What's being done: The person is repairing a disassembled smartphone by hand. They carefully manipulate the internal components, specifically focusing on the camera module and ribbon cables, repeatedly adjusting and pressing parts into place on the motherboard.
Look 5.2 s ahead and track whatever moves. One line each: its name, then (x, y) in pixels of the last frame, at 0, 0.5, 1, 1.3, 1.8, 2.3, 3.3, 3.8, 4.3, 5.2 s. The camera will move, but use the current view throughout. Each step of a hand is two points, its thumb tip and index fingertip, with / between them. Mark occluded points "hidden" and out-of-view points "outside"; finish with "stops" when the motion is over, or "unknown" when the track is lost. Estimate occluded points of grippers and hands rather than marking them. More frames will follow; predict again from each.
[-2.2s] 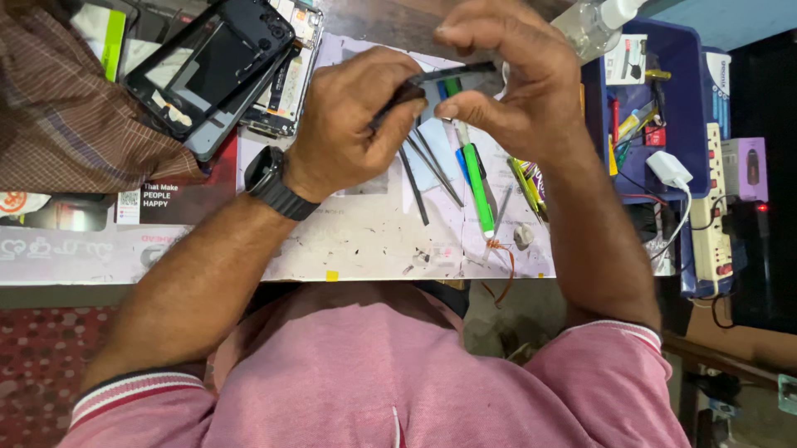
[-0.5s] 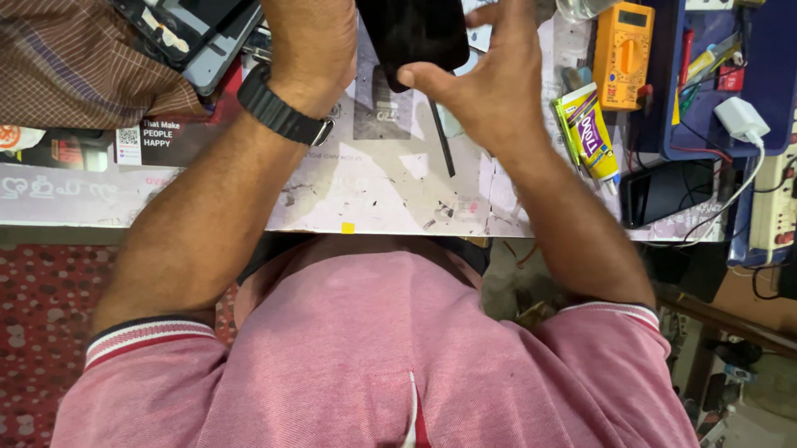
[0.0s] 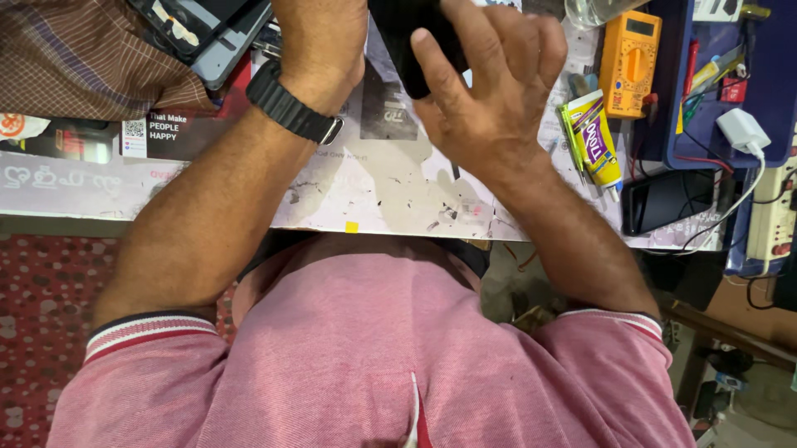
disassembled black smartphone: (417, 31) (499, 16) outside (466, 10) (456, 28) (442, 32) (460, 41) (461, 37) (450, 41) (449, 43)
right hand: (426, 82)/(425, 31) (513, 29)/(520, 3) (514, 28)/outside (518, 50)/(492, 22) (489, 51)/(464, 42) (484, 60)/(458, 59) (480, 60)/(470, 53) (466, 69)/(459, 50) (456, 75)/(455, 51) (453, 78)/(454, 45)

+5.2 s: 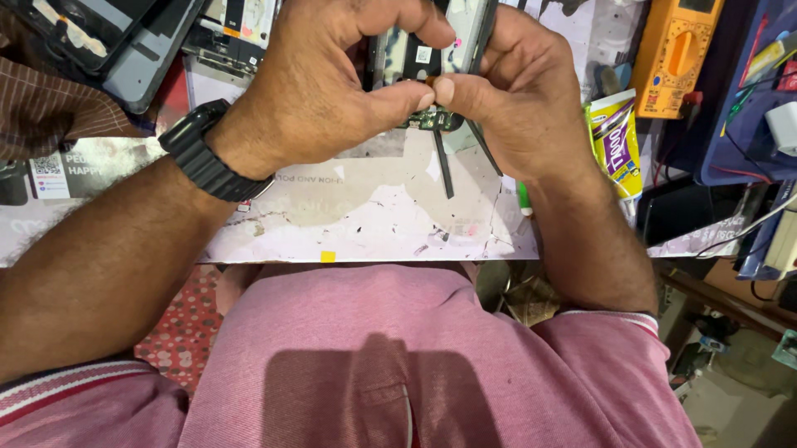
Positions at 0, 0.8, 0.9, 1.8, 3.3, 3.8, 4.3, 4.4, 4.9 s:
disassembled black smartphone: (432, 45) (427, 46) (429, 45) (428, 43) (428, 45) (431, 13) outside (450, 5) (432, 152)
left hand: (424, 93)/(430, 49) (413, 90)/(437, 34) (413, 94)/(435, 34) (405, 88)/(428, 34) (415, 91)/(428, 38) (421, 48)/outside (480, 197)/(477, 78) (470, 217)/(446, 147) (456, 163)/(470, 132)
right hand: (437, 91)/(440, 44) (437, 110)/(439, 35) (436, 108)/(438, 33) (436, 100)/(444, 36) (431, 99)/(441, 35) (438, 88)/(461, 17) (539, 64)/outside (550, 80)/outside (530, 120)/(484, 51)

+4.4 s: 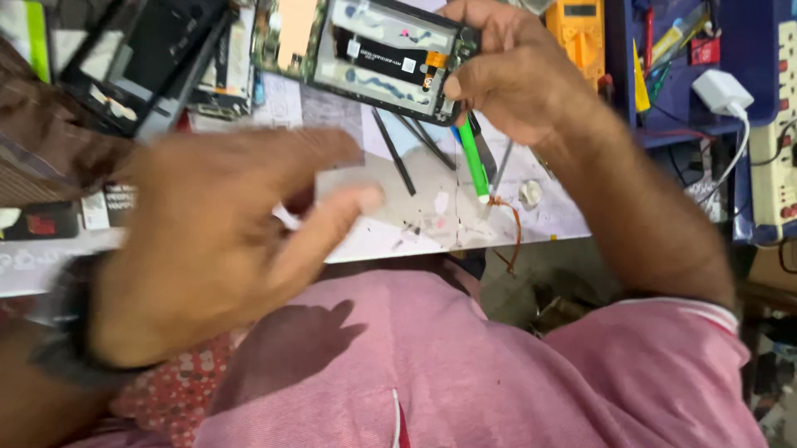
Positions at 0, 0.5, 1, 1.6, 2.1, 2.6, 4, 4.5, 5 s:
disassembled black smartphone: (364, 50) (374, 160) (396, 160) stops
left hand: (369, 183)/(354, 140) (392, 165)/(401, 140) (394, 139)/(390, 114) (387, 132)/(387, 117) (385, 132)/(385, 116) (388, 128)/(384, 118) (385, 130)/(375, 126) stops
right hand: (452, 90)/(425, 33) (448, 124)/(402, 78) (414, 144)/(414, 119) (405, 139)/(411, 129) (410, 137)/(409, 128) (408, 128)/(409, 128) (406, 136)/(410, 136) stops

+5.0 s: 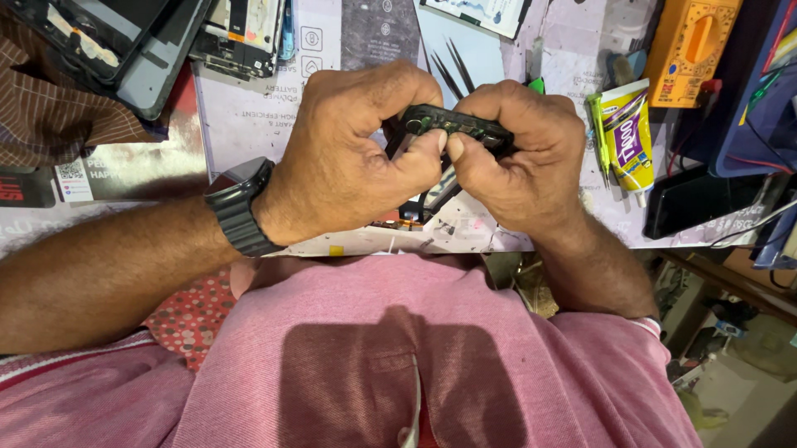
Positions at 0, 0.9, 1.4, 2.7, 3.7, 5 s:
left hand: (435, 137)/(417, 129) (427, 138)/(427, 118) (435, 139)/(426, 123) (435, 141)/(425, 128) (428, 137)/(436, 111) (431, 138)/(432, 115)
right hand: (455, 136)/(462, 133) (458, 134)/(463, 134) (459, 138)/(461, 136) (450, 140)/(464, 134) (467, 143)/(485, 98) (457, 145)/(455, 130)

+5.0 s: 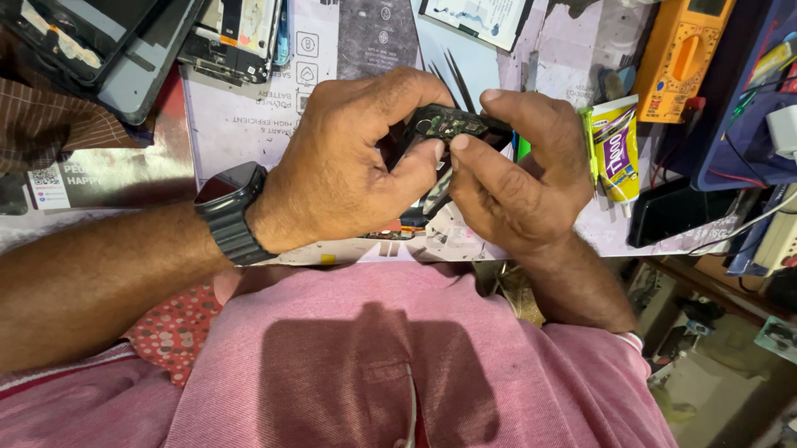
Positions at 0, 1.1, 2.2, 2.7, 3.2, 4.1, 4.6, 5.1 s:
left hand: (435, 143)/(437, 120) (437, 146)/(437, 124) (437, 145)/(433, 133) (439, 147)/(434, 131) (437, 144)/(428, 133) (436, 141)/(436, 120) (437, 137)/(426, 123) (436, 139)/(429, 125)
right hand: (458, 150)/(459, 135) (462, 144)/(483, 115) (458, 144)/(474, 122) (461, 150)/(476, 123) (455, 148)/(474, 123) (460, 142)/(469, 97) (457, 145)/(467, 110) (454, 140)/(467, 115)

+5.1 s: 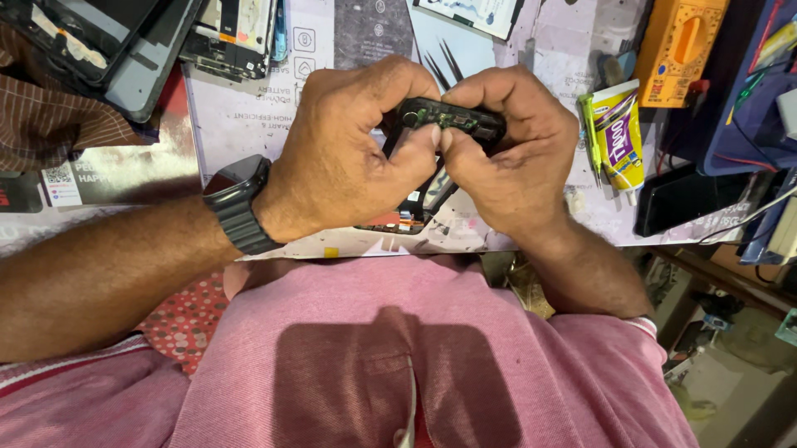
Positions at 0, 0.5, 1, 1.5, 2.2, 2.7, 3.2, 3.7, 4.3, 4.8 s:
disassembled black smartphone: (428, 164) (427, 164) (427, 164) (427, 163) (425, 165) (422, 165) (433, 156) (391, 19) (408, 65) (418, 71)
left hand: (427, 131)/(419, 117) (430, 131)/(416, 117) (421, 131)/(417, 114) (422, 135)/(417, 114) (419, 133)/(422, 111) (420, 132)/(423, 109) (424, 135)/(441, 102) (378, 118)/(390, 36) (370, 89)/(403, 84) (401, 106)/(410, 32)
right hand: (448, 132)/(459, 107) (446, 132)/(457, 109) (448, 133)/(457, 103) (445, 129)/(456, 106) (447, 130)/(456, 103) (445, 128)/(456, 103) (480, 100)/(493, 77) (536, 35)/outside (456, 136)/(444, 61) (409, 147)/(418, 76)

